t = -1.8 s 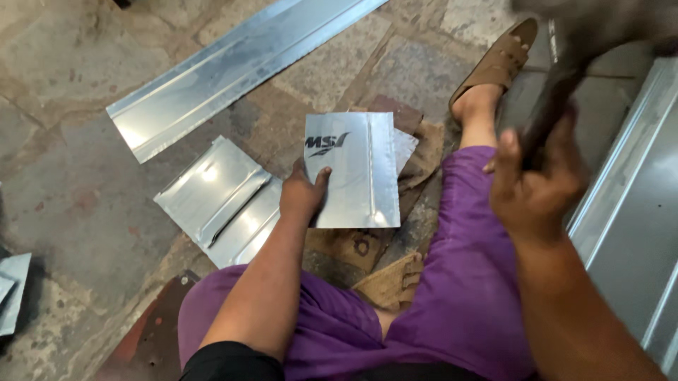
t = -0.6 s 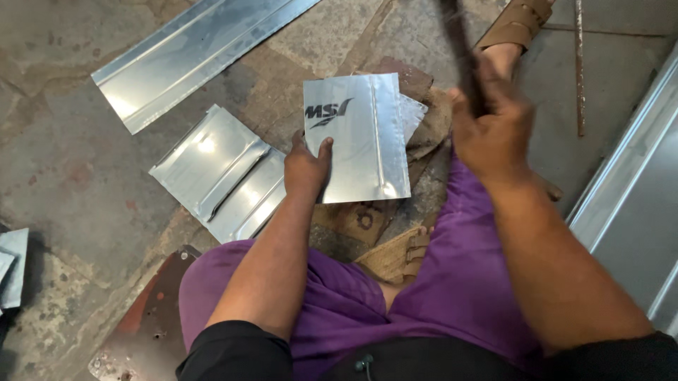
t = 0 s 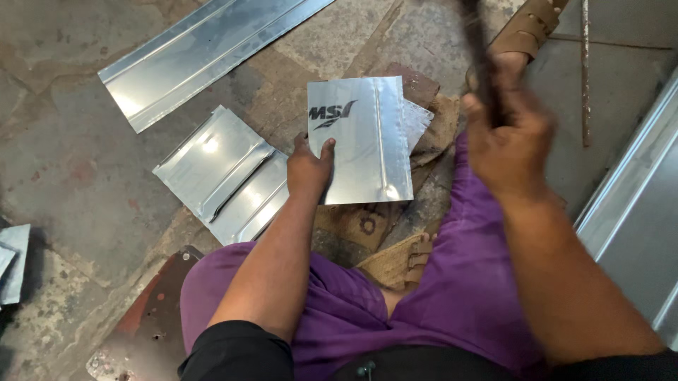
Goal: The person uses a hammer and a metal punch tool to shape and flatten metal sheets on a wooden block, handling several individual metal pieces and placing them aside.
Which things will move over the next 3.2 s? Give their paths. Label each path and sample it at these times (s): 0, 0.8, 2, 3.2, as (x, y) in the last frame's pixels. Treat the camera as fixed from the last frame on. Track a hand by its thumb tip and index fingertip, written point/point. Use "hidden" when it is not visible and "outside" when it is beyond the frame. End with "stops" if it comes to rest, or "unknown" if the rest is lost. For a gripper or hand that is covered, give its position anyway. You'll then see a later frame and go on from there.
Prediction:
ball-peen hammer: (472, 26) (564, 39) (582, 41) (520, 58)
metal sheet with JSW logo: (359, 141) (355, 139) (350, 131) (345, 128)
left hand: (331, 141)/(305, 135) (327, 139)/(301, 134) (320, 134)/(294, 130) (312, 133)/(296, 139)
right hand: (469, 97)/(478, 73) (479, 123)/(493, 105) (503, 129)/(514, 105) (484, 157)/(498, 130)

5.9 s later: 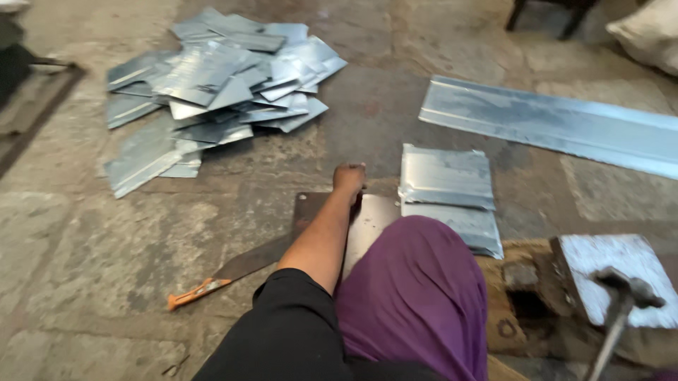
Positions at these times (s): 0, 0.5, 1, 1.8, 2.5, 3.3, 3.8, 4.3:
ball-peen hammer: (621, 309) (621, 309) (621, 309) (621, 309) (621, 309) hidden hidden (646, 330)
plain ribbed metal sheet: (446, 176) (446, 176) (446, 176) (446, 167) (496, 165) outside (650, 299) (579, 244)
left hand: (363, 159)/(363, 165) (445, 197)/(442, 189) (426, 204)/(430, 204) (426, 206)/(429, 207) (473, 159)/(471, 158) outside (579, 254)/(551, 255) (542, 223)/(524, 212)

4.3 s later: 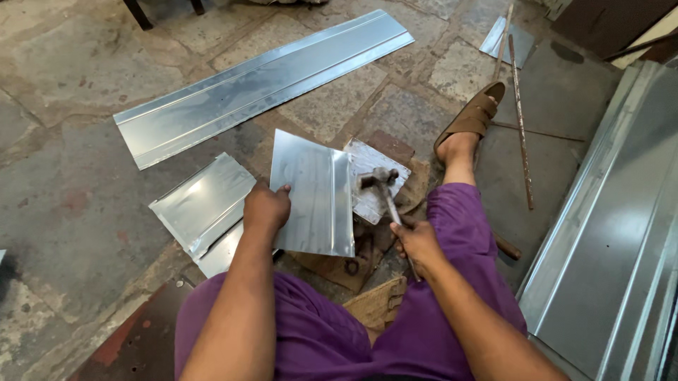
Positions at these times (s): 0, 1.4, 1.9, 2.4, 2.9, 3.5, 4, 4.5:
ball-peen hammer: (389, 199) (447, 159) (580, 124) (510, 89) (402, 186) (413, 190) (555, 152) (560, 109)
plain ribbed metal sheet: (311, 194) (320, 193) (321, 194) (322, 189) (320, 191) (318, 183) (317, 181) (313, 176)
left hand: (288, 185)/(272, 185) (302, 186)/(282, 171) (303, 184)/(282, 168) (301, 181)/(282, 170) (300, 181)/(283, 173) (294, 177)/(281, 175) (288, 175)/(279, 179) (285, 174)/(279, 181)
right hand: (393, 222)/(391, 222) (423, 179)/(433, 173) (578, 119)/(559, 125) (483, 147)/(494, 157) (404, 202)/(413, 197) (408, 200)/(416, 192) (557, 155)/(534, 153) (509, 131)/(509, 143)

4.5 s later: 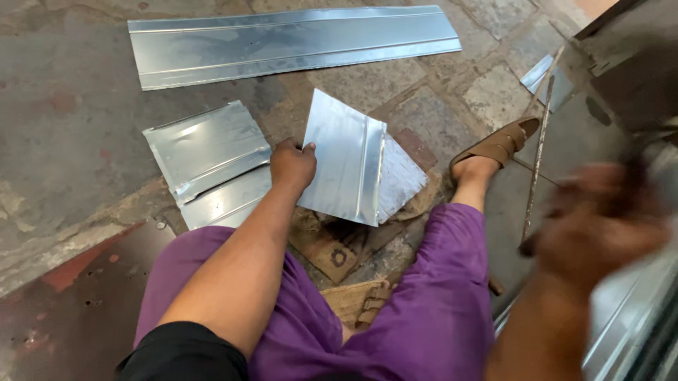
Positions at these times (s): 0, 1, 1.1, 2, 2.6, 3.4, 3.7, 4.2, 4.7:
ball-peen hammer: (630, 175) (436, 203) (407, 198) (596, 180) (421, 203) (620, 238) (449, 196) (420, 203) (427, 235)
plain ribbed metal sheet: (341, 158) (334, 153) (336, 156) (333, 152) (326, 158) (344, 202) (342, 201) (340, 194) (401, 129)
left hand: (313, 147)/(304, 152) (311, 153)/(292, 147) (310, 152)/(290, 147) (307, 152)/(285, 150) (308, 152)/(283, 147) (328, 175)/(309, 168) (327, 174)/(307, 166) (325, 167)/(307, 164) (335, 144)/(338, 142)
right hand: (576, 179)/(569, 191) (431, 219)/(435, 204) (408, 220)/(415, 208) (536, 221)/(524, 224) (414, 236)/(418, 224) (642, 230)/(606, 230) (448, 215)/(453, 209) (418, 226)/(427, 215) (419, 243)/(419, 251)

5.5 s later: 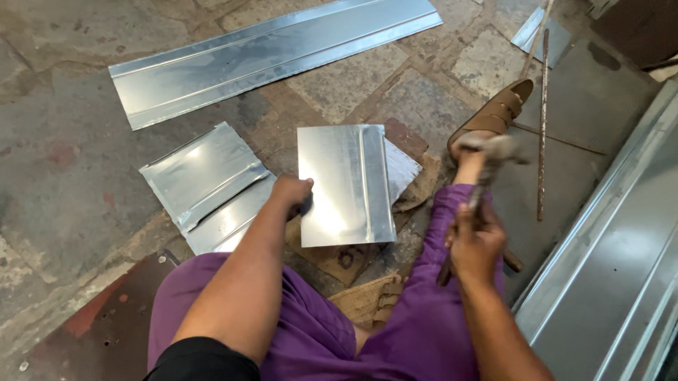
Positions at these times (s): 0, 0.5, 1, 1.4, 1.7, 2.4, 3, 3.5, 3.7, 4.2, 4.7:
ball-peen hammer: (482, 182) (576, 172) (524, 60) (401, 163) (555, 66) (562, 84) (567, 68) (412, 137) (578, 84) (427, 132) (390, 186)
plain ribbed metal sheet: (345, 185) (330, 194) (333, 194) (330, 193) (330, 191) stops
left hand: (312, 179)/(302, 184) (316, 174)/(284, 175) (316, 174)/(286, 177) (315, 172)/(284, 175) (315, 171)/(285, 174) (316, 172)/(286, 174) (315, 170)/(283, 170) stops
right hand: (462, 207)/(461, 208) (467, 163)/(483, 146) (470, 116)/(480, 123) (402, 177)/(413, 149) (495, 122)/(514, 105) (487, 141)/(510, 120) (508, 117)/(517, 113) (421, 169)/(433, 148) (511, 129)/(521, 121) (436, 165)/(447, 157) (401, 202)/(408, 185)

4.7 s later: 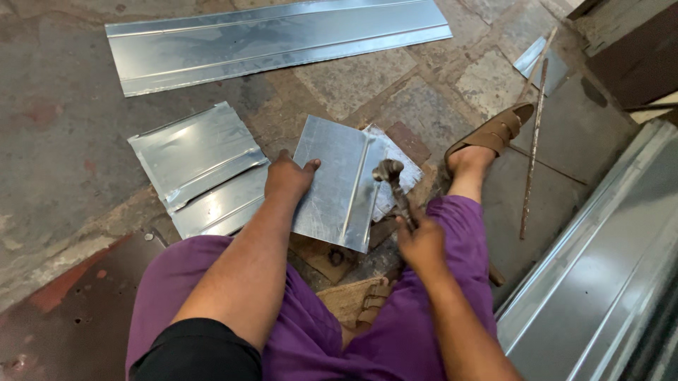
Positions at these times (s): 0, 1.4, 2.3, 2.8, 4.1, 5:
ball-peen hammer: (397, 193) (403, 191) (611, 145) (438, 174) (406, 200) (591, 167)
plain ribbed metal sheet: (336, 183) (337, 180) (338, 173) (339, 170) (328, 173) (328, 169)
right hand: (406, 210)/(416, 194) (410, 217)/(421, 204) (547, 179)/(547, 188) (436, 206)/(449, 197) (409, 231)/(419, 211) (538, 209)/(542, 206)

